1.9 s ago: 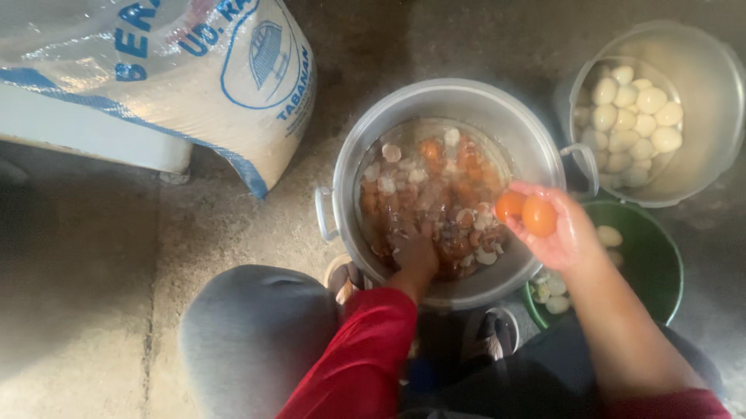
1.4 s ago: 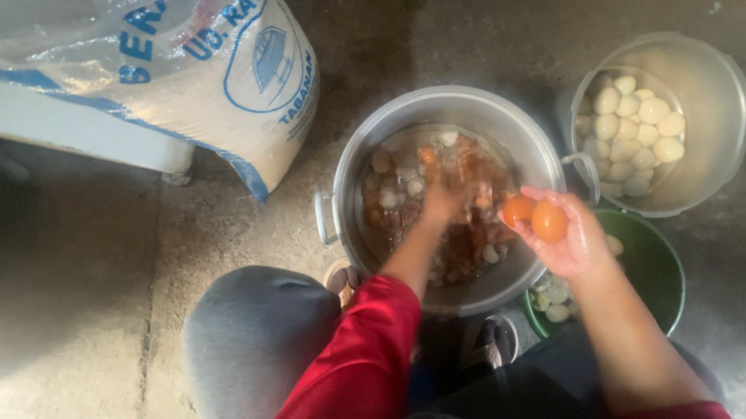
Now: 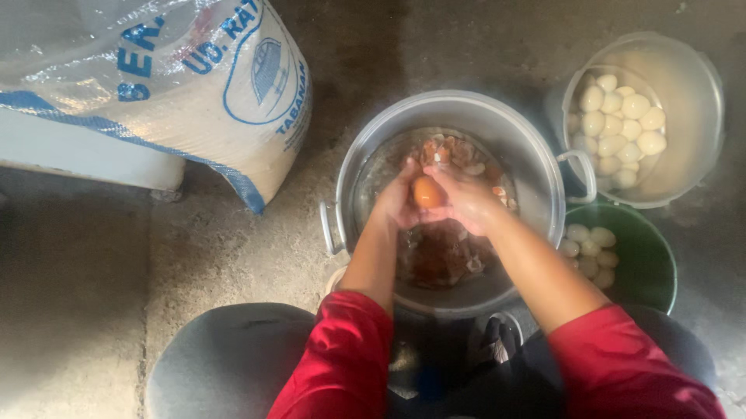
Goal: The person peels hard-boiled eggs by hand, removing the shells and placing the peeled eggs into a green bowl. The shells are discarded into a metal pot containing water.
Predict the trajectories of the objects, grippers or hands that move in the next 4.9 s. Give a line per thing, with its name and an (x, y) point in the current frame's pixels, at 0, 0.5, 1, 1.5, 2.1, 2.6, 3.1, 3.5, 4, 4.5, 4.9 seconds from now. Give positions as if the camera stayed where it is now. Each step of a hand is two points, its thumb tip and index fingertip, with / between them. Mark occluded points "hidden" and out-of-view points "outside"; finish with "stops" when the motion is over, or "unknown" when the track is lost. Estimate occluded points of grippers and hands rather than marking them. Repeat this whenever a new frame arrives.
hard-boiled egg: (427, 192) hidden hidden hidden hidden hidden (476, 279) (481, 278) (505, 249) (488, 239) (483, 225)
hard-boiled egg: hidden (391, 184) (380, 179) (399, 186) (437, 223) hidden hidden hidden hidden (450, 249) (460, 235)
left hand: (414, 153)/(443, 164) (389, 155)/(392, 148) (378, 150)/(382, 143) (402, 148)/(405, 143) (473, 192)/(475, 187) (462, 274)/(452, 260) (459, 278)/(448, 260) (458, 302)/(461, 294) (469, 260)/(452, 214) (471, 224)/(473, 218) (492, 256)/(486, 208)
right hand: (435, 168)/(422, 170) (417, 244)/(442, 198) (433, 244)/(435, 229) (461, 194)/(465, 172) (466, 210)/(465, 180) (456, 277)/(455, 265) (462, 288)/(469, 270) (468, 288)/(474, 266) (482, 259)/(506, 236) (506, 239)/(498, 216) (491, 243)/(502, 219)

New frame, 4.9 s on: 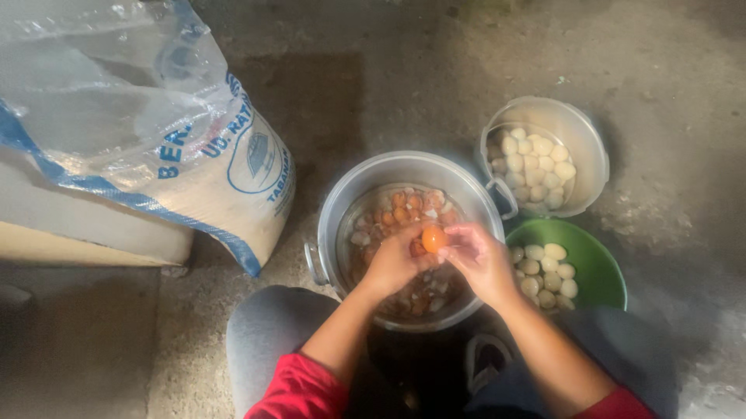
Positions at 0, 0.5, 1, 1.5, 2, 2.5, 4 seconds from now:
hard-boiled egg: (434, 239) (429, 227) (432, 227) (434, 224) (433, 225) (439, 233) (440, 226)
left hand: (443, 259)/(433, 225) (439, 243)/(430, 208) (443, 245)/(431, 208) (435, 235)/(430, 214) (437, 238)/(433, 218) (434, 241)/(431, 222) (439, 245)/(430, 221)
right hand: (444, 252)/(448, 233) (442, 241)/(455, 235) (453, 235)/(450, 221) (464, 231)/(455, 216) (448, 237)/(446, 215) (460, 236)/(453, 220) (448, 242)/(443, 210)

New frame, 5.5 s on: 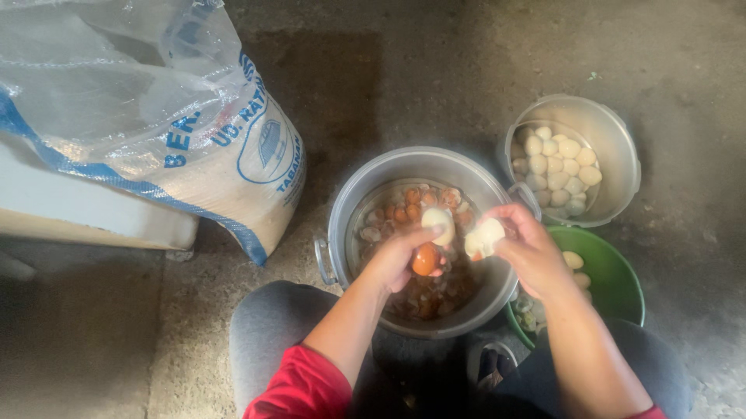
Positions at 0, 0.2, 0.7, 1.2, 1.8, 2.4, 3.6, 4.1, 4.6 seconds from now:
hard-boiled egg: (437, 225) (438, 225) (414, 216) (392, 207) (391, 210) (411, 224) hidden hidden hidden
hard-boiled egg: (425, 260) (416, 254) (393, 241) (373, 229) (361, 228) (370, 228) (396, 243) hidden hidden
left hand: (437, 229)/(445, 227) (451, 240)/(445, 219) (415, 221)/(412, 212) (366, 209)/(365, 203) (356, 209)/(356, 203) (360, 207)/(364, 196) (401, 244)/(389, 225) (391, 260)/(384, 231) (397, 249)/(383, 224)
right hand: (488, 246)/(482, 216) (474, 233)/(468, 210) (442, 212)/(438, 210) (452, 240)/(460, 228) (400, 235)/(410, 211) (428, 239)/(433, 224) (451, 259)/(458, 253) (402, 262)/(399, 242) (410, 317)/(417, 295)

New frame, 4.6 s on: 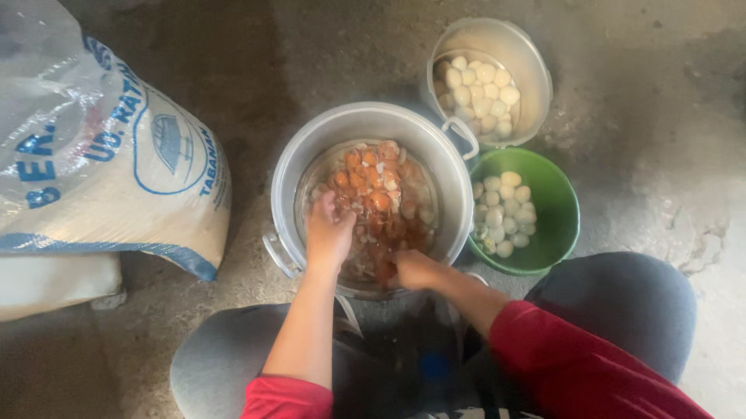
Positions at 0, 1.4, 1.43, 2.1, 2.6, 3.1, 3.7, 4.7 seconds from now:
left hand: (351, 214)/(329, 194) (389, 195)/(387, 174) (389, 194)/(387, 174) (400, 204)/(389, 178) (399, 200)/(387, 177) (387, 196)/(386, 178) (408, 219)/(389, 181) (401, 215)/(387, 175)
right hand: (383, 276)/(383, 253) (405, 203)/(412, 189) (405, 202)/(413, 190) (412, 202)/(403, 184) (411, 199)/(400, 178) (416, 180)/(404, 170) (410, 192)/(405, 174) (417, 191)/(410, 177)

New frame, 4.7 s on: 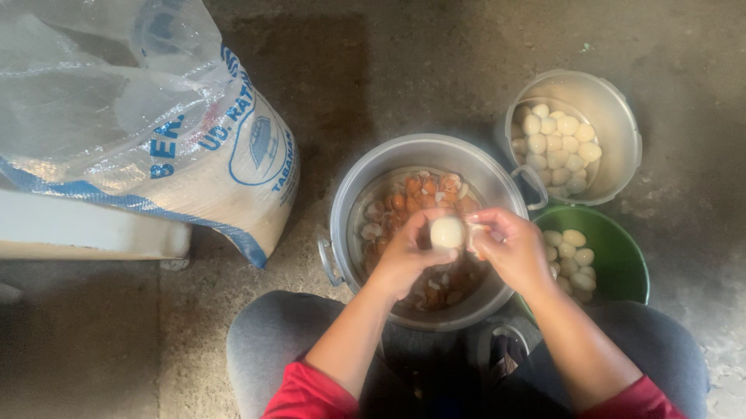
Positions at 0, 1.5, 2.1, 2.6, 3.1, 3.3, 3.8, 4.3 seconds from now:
hard-boiled egg: (448, 233) (436, 231) (412, 223) (409, 223) (409, 230) (410, 232) (412, 217) (399, 221)
left hand: (455, 258)/(450, 214) (422, 222)/(427, 218) (395, 205)/(411, 205) (392, 203)/(410, 204) (396, 202)/(414, 210) (398, 202)/(416, 213) (400, 200)/(411, 201) (393, 197)/(399, 201)
right hand: (475, 235)/(471, 219) (459, 208)/(438, 219) (419, 239)/(419, 203) (427, 226)/(423, 214) (424, 234)/(423, 216) (423, 229)/(420, 215) (479, 207)/(476, 187) (477, 194)/(475, 194)

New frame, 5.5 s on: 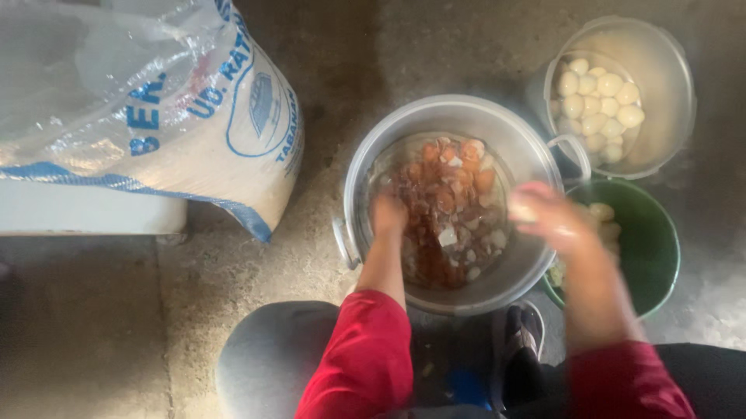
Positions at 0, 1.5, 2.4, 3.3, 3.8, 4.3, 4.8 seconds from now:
pile of broken eggshells: (448, 207) (457, 219) (466, 233) (455, 218) (446, 214) (431, 186) (425, 163)
left hand: (402, 185)/(392, 170) (419, 219)/(415, 211) (446, 253)/(433, 230) (426, 179)/(393, 167) (434, 210)/(452, 225) (402, 167)/(425, 170) (392, 174)/(373, 168)
right hand: (518, 192)/(513, 187) (452, 233)/(440, 239) (459, 276)/(443, 221) (449, 168)/(458, 143) (471, 211)/(472, 224) (482, 144)/(463, 160) (428, 191)/(453, 163)

